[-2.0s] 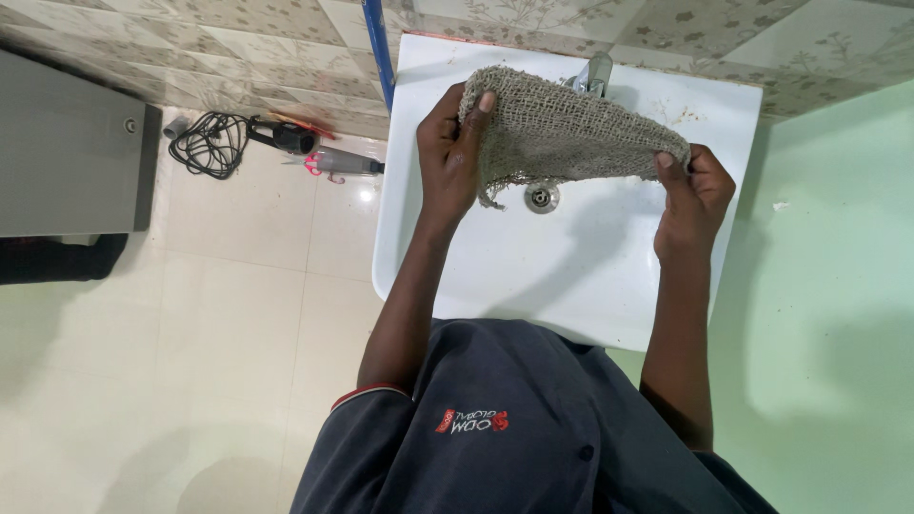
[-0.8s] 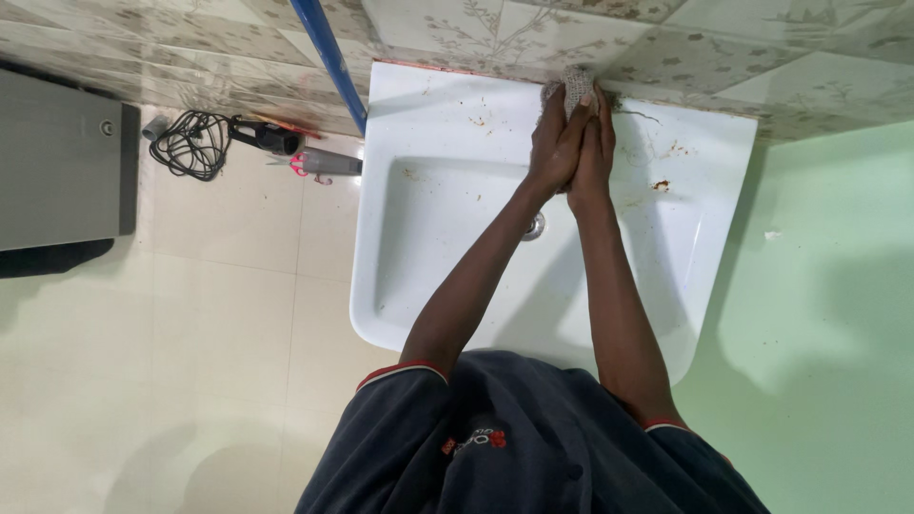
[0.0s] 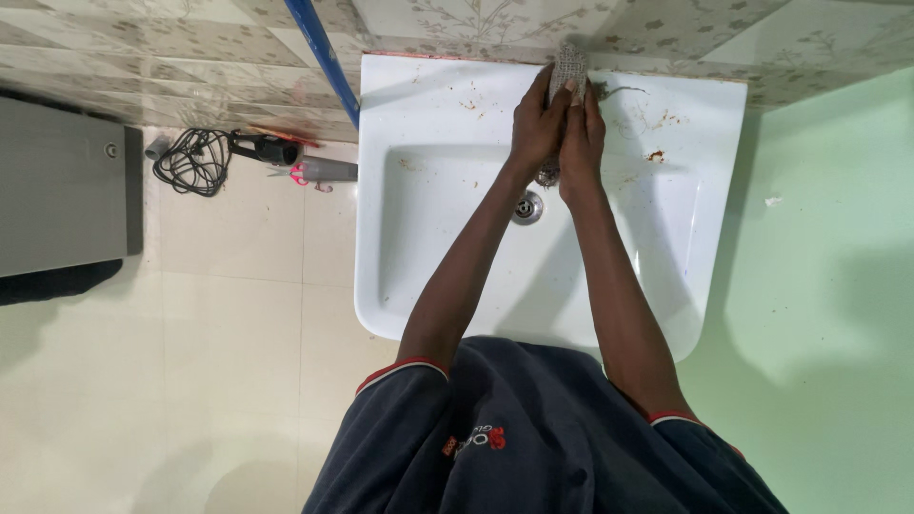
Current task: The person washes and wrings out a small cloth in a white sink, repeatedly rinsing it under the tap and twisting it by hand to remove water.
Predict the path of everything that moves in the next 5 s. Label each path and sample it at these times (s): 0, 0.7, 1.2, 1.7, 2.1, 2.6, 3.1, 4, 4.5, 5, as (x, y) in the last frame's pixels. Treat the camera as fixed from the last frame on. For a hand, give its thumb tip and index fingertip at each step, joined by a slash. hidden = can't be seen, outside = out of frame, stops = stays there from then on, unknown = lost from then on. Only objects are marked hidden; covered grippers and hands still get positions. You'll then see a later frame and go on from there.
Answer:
grey woven cloth: (567, 86) (560, 107) (557, 98) (556, 103) (554, 108) (557, 113) (552, 117) (545, 159) (539, 194) (543, 151)
left hand: (567, 85)/(555, 65) (562, 93)/(552, 70) (560, 66)/(560, 81) (561, 78)/(552, 66) (562, 63)/(556, 79) (558, 103)/(549, 100) (555, 122)/(542, 107) (540, 135)/(537, 132) (542, 153)/(537, 177) (542, 113)/(540, 120)
right hand: (577, 103)/(579, 82) (569, 107)/(570, 83) (570, 80)/(557, 79) (568, 92)/(565, 76) (573, 74)/(558, 71) (565, 115)/(564, 97) (562, 135)/(558, 120) (553, 143)/(557, 137) (550, 165)/(556, 169) (564, 122)/(566, 115)

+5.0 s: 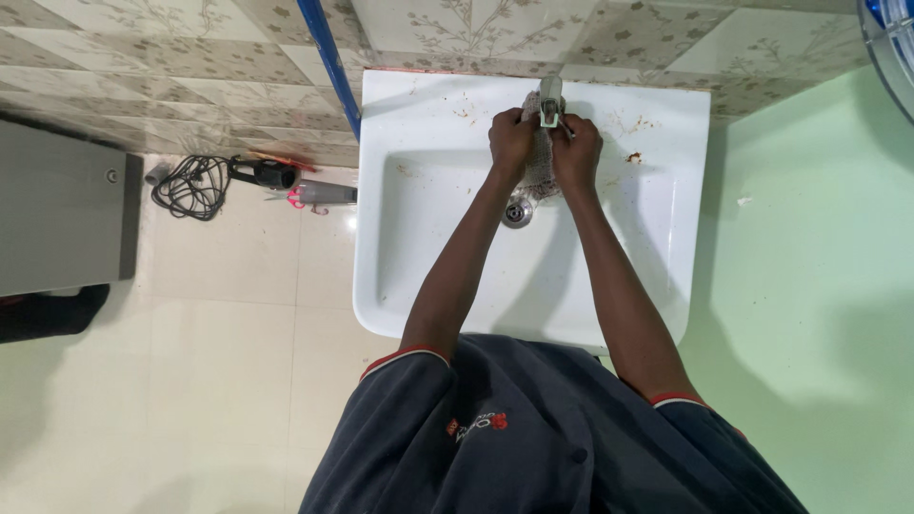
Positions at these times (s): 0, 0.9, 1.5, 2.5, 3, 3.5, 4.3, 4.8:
grey woven cloth: (540, 154) (548, 165) (549, 159) (536, 224) (523, 232) (551, 233) (555, 267) (528, 213)
left hand: (537, 119)/(536, 126) (543, 132)/(539, 138) (546, 120)/(542, 124) (504, 207)/(513, 189) (507, 228)/(507, 195) (569, 215)/(596, 179) (499, 310)/(547, 201) (522, 226)/(530, 204)
right hand: (558, 126)/(560, 120) (556, 144)/(556, 142) (560, 130)/(560, 131) (571, 242)/(565, 198) (534, 260)/(543, 209) (467, 282)/(461, 234) (542, 227)/(547, 237) (576, 223)/(579, 214)

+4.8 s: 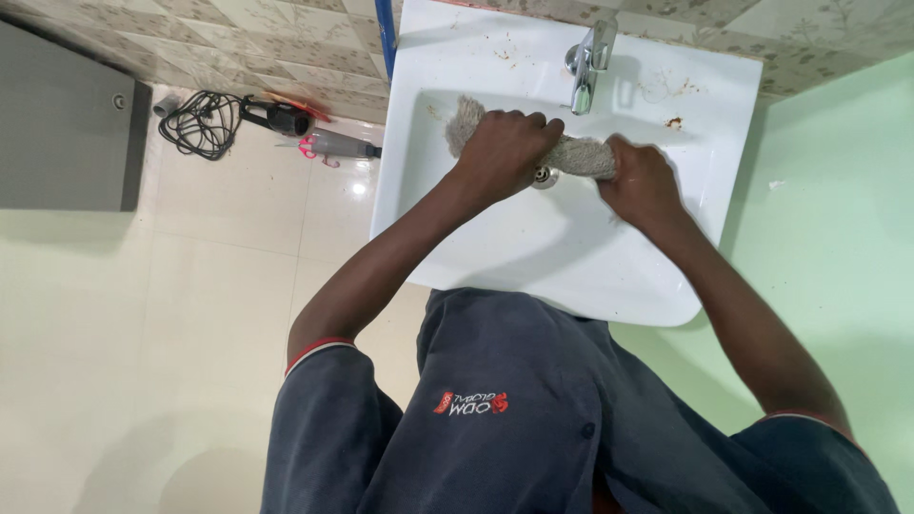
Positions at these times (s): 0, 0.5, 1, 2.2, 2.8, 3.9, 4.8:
grey woven cloth: (550, 150) (549, 220) (610, 241) (553, 154) (605, 200) (542, 146) (660, 204)
left hand: (542, 162)/(554, 139) (582, 203)/(580, 185) (596, 163)/(630, 246) (564, 115)/(557, 114) (694, 144)/(654, 157) (603, 128)/(591, 146) (618, 271)/(607, 288)
right hand: (599, 167)/(603, 157) (589, 151)/(518, 194) (635, 196)/(701, 159) (522, 183)/(540, 181) (562, 222)/(580, 214) (572, 160)/(528, 176) (715, 91)/(741, 71)

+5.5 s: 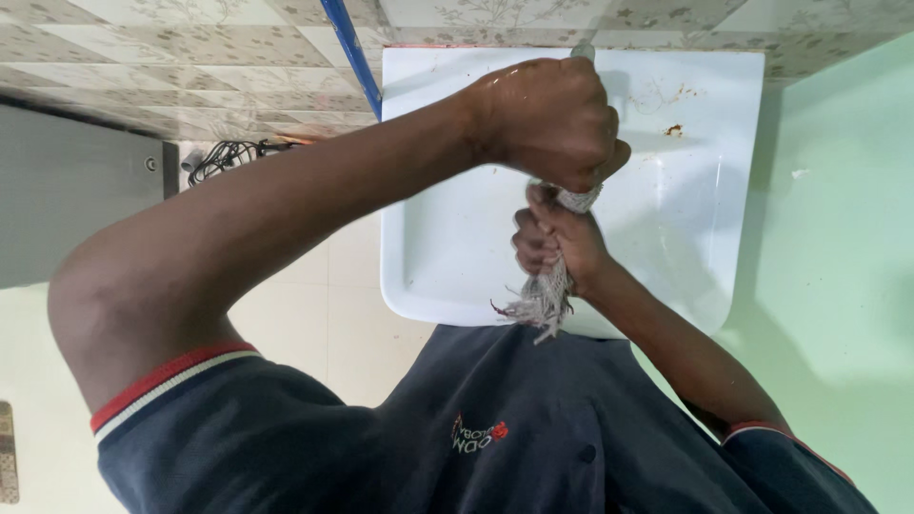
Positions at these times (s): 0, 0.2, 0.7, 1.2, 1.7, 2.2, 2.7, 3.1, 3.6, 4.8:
grey woven cloth: (564, 221) (563, 236) (534, 190) (506, 174) (500, 194) (467, 181) (628, 219) (553, 219) (514, 228) (478, 123)
left hand: (586, 132)/(570, 128) (636, 150)/(615, 144) (585, 171)/(571, 186) (574, 180)/(562, 186) (562, 179)/(553, 185) (494, 147)/(525, 151) (614, 212)/(638, 297) (520, 267)/(503, 278) (544, 224)/(539, 217) (471, 115)/(467, 88)
right hand: (536, 195)/(551, 223) (516, 218)/(543, 259) (532, 101)/(545, 138) (501, 112)/(513, 142) (494, 135)/(498, 168) (543, 239)/(530, 217) (586, 110)/(635, 71) (571, 154)/(597, 138) (534, 206)/(528, 181) (546, 195)/(552, 228)

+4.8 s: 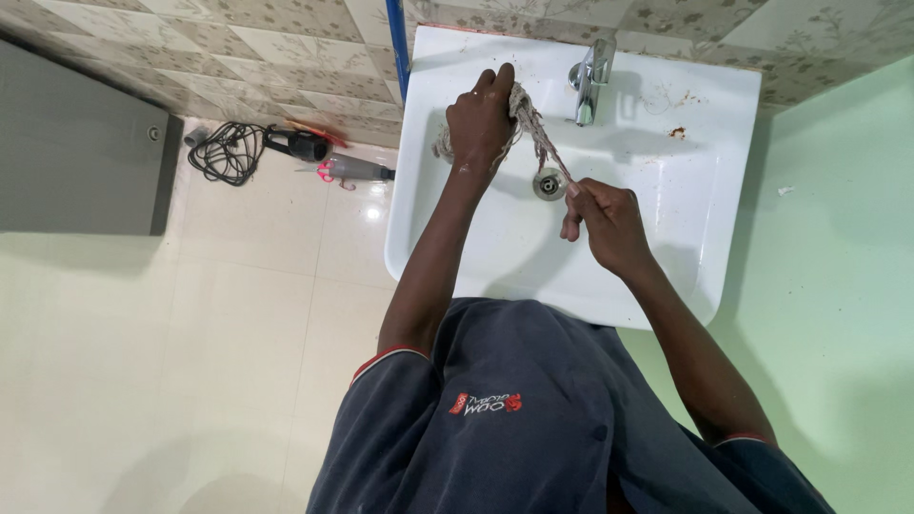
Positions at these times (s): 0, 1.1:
grey woven cloth: (511, 114) (512, 149)
left hand: (500, 108)/(501, 81) (526, 129)/(519, 124)
right hand: (575, 186)/(576, 220) (571, 206)/(572, 159)

